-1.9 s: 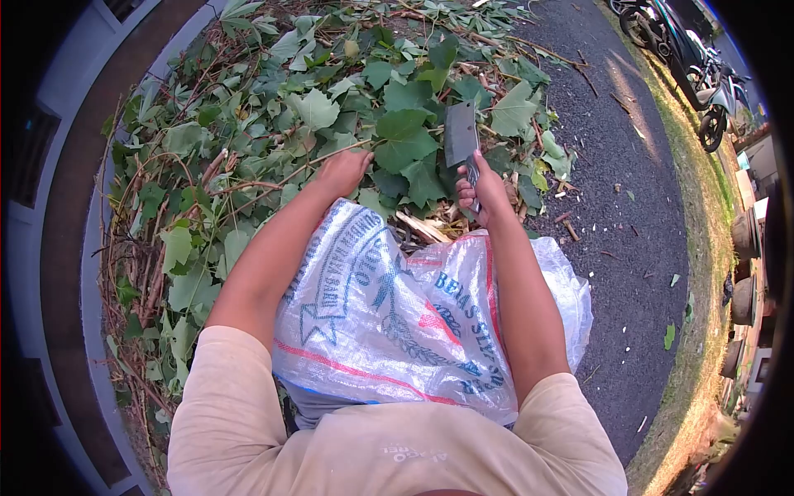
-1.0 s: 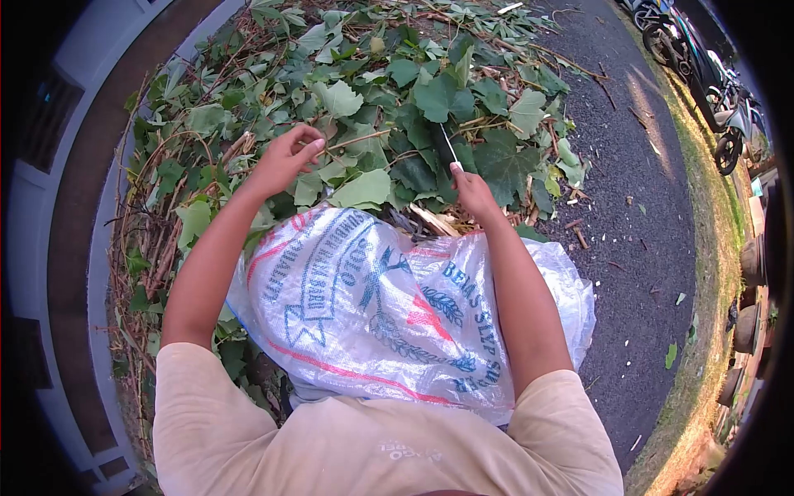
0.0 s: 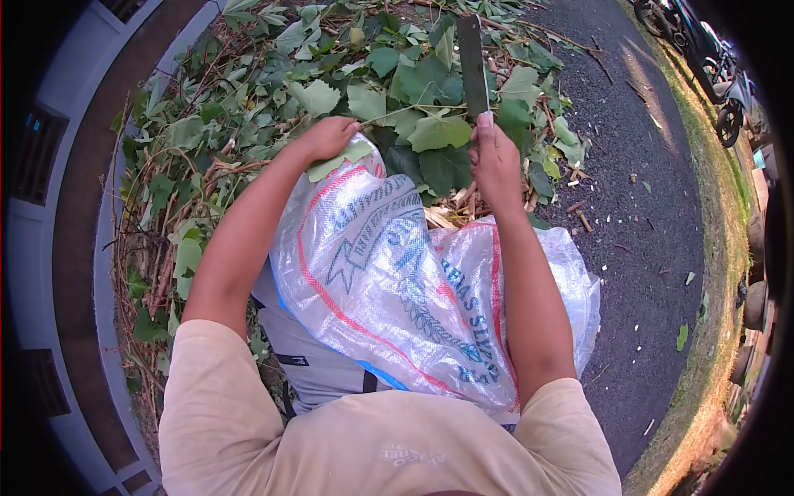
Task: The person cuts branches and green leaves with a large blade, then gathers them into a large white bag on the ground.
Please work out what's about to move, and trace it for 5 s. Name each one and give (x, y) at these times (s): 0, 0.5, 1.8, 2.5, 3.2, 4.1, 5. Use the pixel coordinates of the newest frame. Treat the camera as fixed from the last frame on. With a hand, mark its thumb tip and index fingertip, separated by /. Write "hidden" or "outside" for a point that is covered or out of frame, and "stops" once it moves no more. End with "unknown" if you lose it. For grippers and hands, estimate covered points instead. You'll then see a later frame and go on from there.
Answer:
steel cleaver: (474, 77) (426, 106) (430, 141) (434, 139) (434, 143) (444, 115) (457, 91)
white printed woven sack: (416, 285) (422, 291) (407, 291) (410, 306) (414, 332) (407, 311) (404, 308)
green leafy vine stem: (403, 118) (387, 139) (391, 151) (391, 151) (391, 151) (402, 149) (425, 80)
left hand: (358, 126)/(354, 128) (344, 166)/(343, 164) (261, 318)/(253, 309) (246, 260)/(272, 249) (225, 194)/(257, 185) (369, 182)/(355, 175) (364, 86)/(362, 84)
right hand: (484, 118)/(472, 144) (442, 141)/(446, 166) (439, 158)/(437, 184) (442, 152)/(438, 179) (442, 156)/(439, 183) (457, 140)/(451, 170) (465, 124)/(455, 150)

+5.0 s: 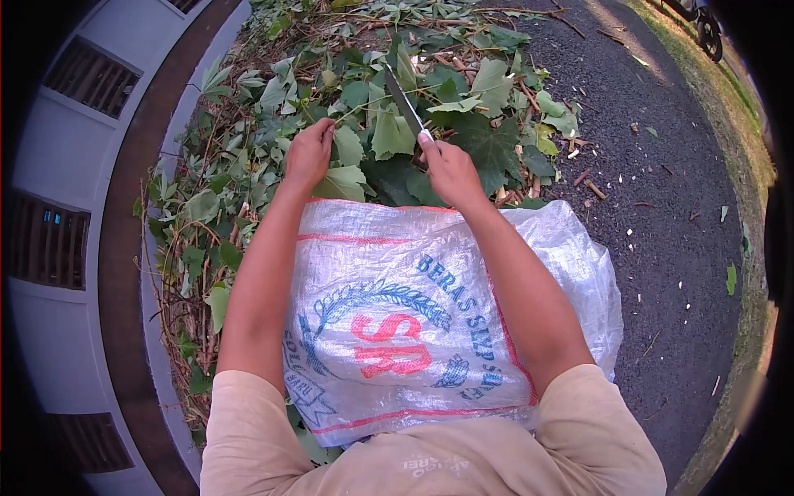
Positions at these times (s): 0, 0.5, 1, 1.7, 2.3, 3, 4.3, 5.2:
steel cleaver: (407, 107) (384, 100) (408, 149) (409, 158) (395, 104) (398, 151) (407, 153) (402, 158)
green leafy vine stem: (382, 105) (399, 149) (388, 160) (380, 149) (399, 154) (376, 180) (376, 177) (390, 167)
left hand: (329, 130)/(329, 128) (358, 180)/(367, 167) (345, 189)/(361, 169) (347, 190)/(323, 159) (364, 171)/(360, 175) (347, 230)/(332, 230) (337, 217)/(335, 223) (360, 197)/(363, 198)
right hand: (423, 135)/(427, 162) (405, 138)/(415, 160) (425, 162)/(439, 185) (426, 169)/(436, 191) (420, 139)/(424, 157) (413, 167)/(427, 179) (424, 163)/(433, 187) (413, 173)/(431, 187)

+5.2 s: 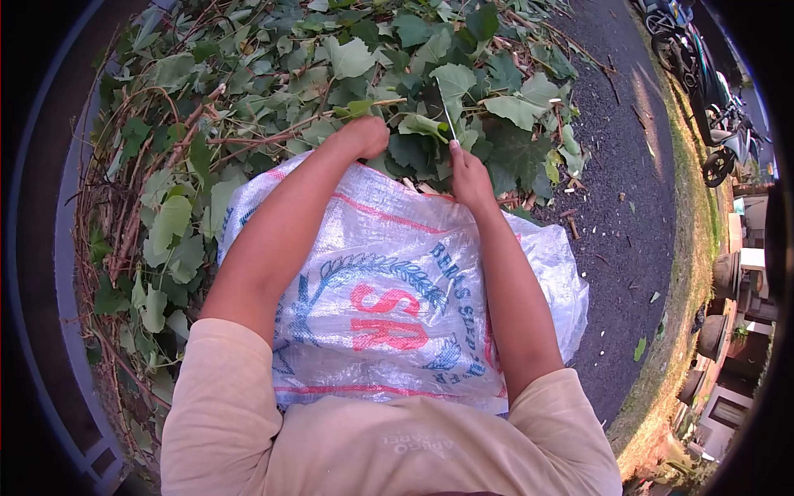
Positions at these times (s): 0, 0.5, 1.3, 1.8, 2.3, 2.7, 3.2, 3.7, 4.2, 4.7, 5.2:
steel cleaver: (447, 119) (517, 84) (484, 91) (439, 120) (457, 93) (451, 102) (470, 86) (448, 111) (438, 118) (501, 73) (452, 105)
green leafy vine stem: (424, 119) (443, 90) (432, 122) (459, 117) (459, 122) (465, 124) (463, 123) (450, 129) (458, 125) (457, 107) hidden
left hand: (375, 134)/(375, 135) (416, 100)/(422, 99) (356, 145)/(357, 140) (396, 130)/(386, 135) (415, 123)/(412, 117) (390, 130)/(382, 115) (417, 117)/(412, 114) (379, 167)/(371, 153) (411, 120)/(404, 118) (422, 140)/(427, 106) (375, 96)/(378, 80)
right hand: (455, 140)/(456, 160) (516, 118)/(502, 137) (490, 116)/(483, 138) (453, 143)/(453, 165) (464, 138)/(461, 152) (464, 133)/(461, 157) (474, 130)/(469, 144) (461, 137)/(456, 161) (446, 145)/(447, 165) (504, 119)/(483, 140) (461, 136)/(453, 163)

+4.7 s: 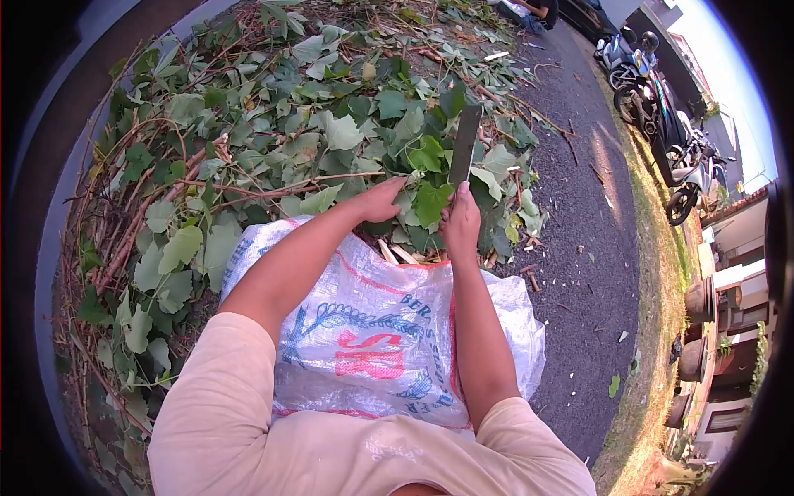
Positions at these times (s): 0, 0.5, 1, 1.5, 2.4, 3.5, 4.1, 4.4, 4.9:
steel cleaver: (464, 149) (424, 176) (375, 219) (417, 182) (402, 183) (481, 116) (414, 190) (449, 146) (418, 187)
long thin brown branch: (304, 185) (304, 185) (304, 151) (309, 160) (327, 191) (330, 196) (305, 197) (306, 187) (310, 191)
left hand: (397, 206)/(403, 176) (363, 165)/(365, 152) (309, 157)/(305, 152) (306, 147)/(298, 139) (336, 188)/(330, 190) (362, 186)/(355, 191) (324, 200)/(311, 190) (326, 188)/(312, 189) (330, 193)/(317, 193)
right hand: (465, 186)/(448, 205) (431, 202)/(423, 226) (405, 237)/(416, 246) (432, 204)/(430, 226) (410, 209)/(412, 220) (469, 178)/(448, 185) (429, 202)/(415, 218) (453, 182)/(438, 194) (431, 193)/(415, 211)

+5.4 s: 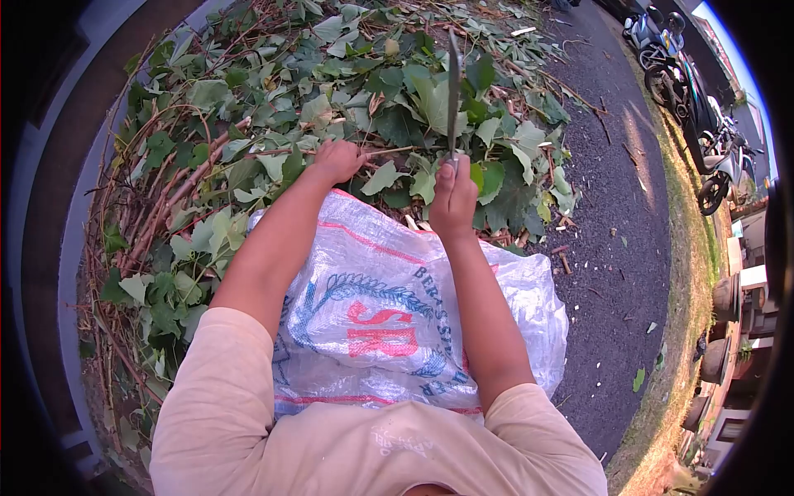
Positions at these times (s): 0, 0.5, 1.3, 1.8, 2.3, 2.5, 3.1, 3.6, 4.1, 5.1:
steel cleaver: (453, 102) (461, 109) (461, 114) (433, 154) (457, 134) (501, 114) (432, 151) (438, 122) (431, 149) (492, 80)
long thin brown branch: (345, 157) (342, 158) (335, 135) (318, 149) (378, 90) (382, 138) (349, 147) (353, 146) (342, 145) (334, 139)
left hand: (366, 156)/(354, 159) (371, 158)/(355, 161) (360, 125)/(344, 134) (327, 146)/(311, 148) (374, 87)/(365, 91) (402, 137)/(390, 135) (352, 151)/(345, 144) (356, 150)/(353, 145) (334, 147)/(329, 143) (340, 143)/(341, 140)
right hand: (445, 164)/(442, 161) (471, 143)/(451, 158) (464, 151)/(445, 167) (442, 173)/(427, 193) (460, 159)/(441, 174) (493, 150)/(473, 158) (443, 175)/(432, 198) (442, 165)/(435, 179) (441, 172)/(434, 195) (499, 129)/(467, 146)

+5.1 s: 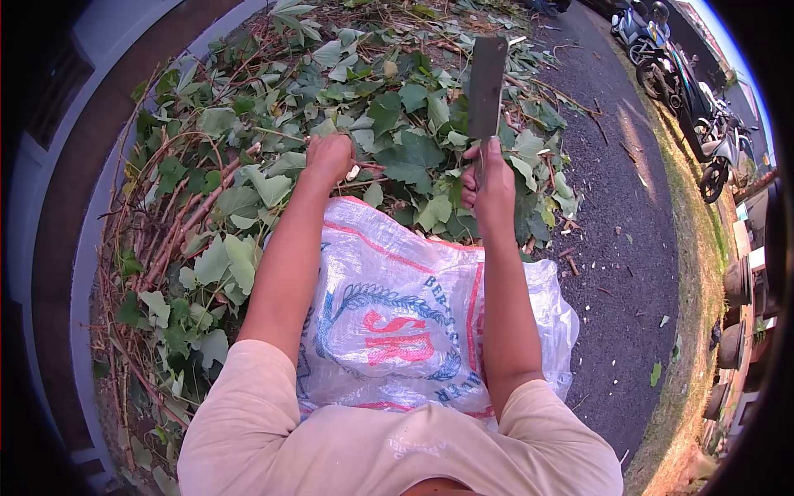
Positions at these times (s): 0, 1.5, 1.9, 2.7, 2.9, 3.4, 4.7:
steel cleaver: (486, 97) (453, 162) (445, 148) (433, 169) (452, 148) (436, 170) (456, 135)
long thin brown branch: (344, 161) (371, 177) (375, 179) (369, 171) (365, 169) (366, 169) (392, 174)
left hand: (349, 164)/(350, 162) (372, 177)/(369, 172) (372, 186)/(369, 179) (369, 175)/(371, 170) (364, 172)/(370, 168) (363, 173)/(368, 170) (395, 180)/(403, 175)
right hand: (497, 141)/(469, 160) (465, 176)/(450, 195) (446, 184)/(443, 194) (443, 185)/(437, 203) (465, 169)/(448, 191) (449, 183)/(435, 203) (459, 177)/(445, 190)

